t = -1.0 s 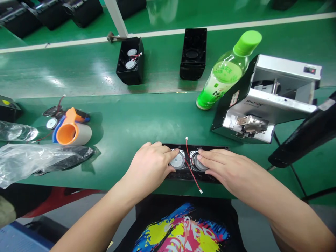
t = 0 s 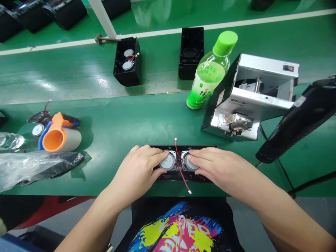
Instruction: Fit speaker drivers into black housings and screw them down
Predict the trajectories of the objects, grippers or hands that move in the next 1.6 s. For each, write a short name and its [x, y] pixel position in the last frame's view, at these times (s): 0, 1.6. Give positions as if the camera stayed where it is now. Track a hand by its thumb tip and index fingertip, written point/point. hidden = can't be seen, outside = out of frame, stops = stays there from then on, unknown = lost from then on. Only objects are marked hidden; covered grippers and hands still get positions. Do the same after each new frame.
black electric screwdriver: [297, 122] [311, 124]
left hand: [162, 167]/[168, 156] [187, 170]/[196, 155]
right hand: [196, 168]/[188, 159] [283, 132]/[285, 115]

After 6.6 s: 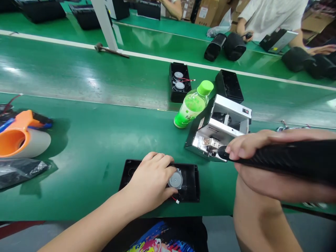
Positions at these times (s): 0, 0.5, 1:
black electric screwdriver: [289, 157] [268, 190] [251, 217]

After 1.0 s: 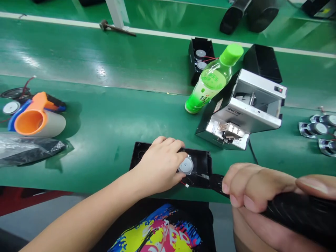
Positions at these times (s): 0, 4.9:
left hand: [184, 171]/[183, 159] [160, 164]/[165, 163]

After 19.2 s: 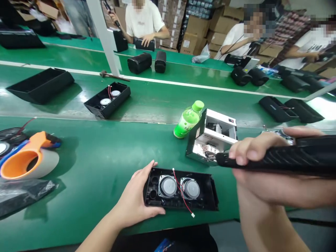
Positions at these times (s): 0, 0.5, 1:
black electric screwdriver: [284, 157] [272, 131] hidden
right hand: outside/[278, 128] [315, 145]/[243, 127] unknown

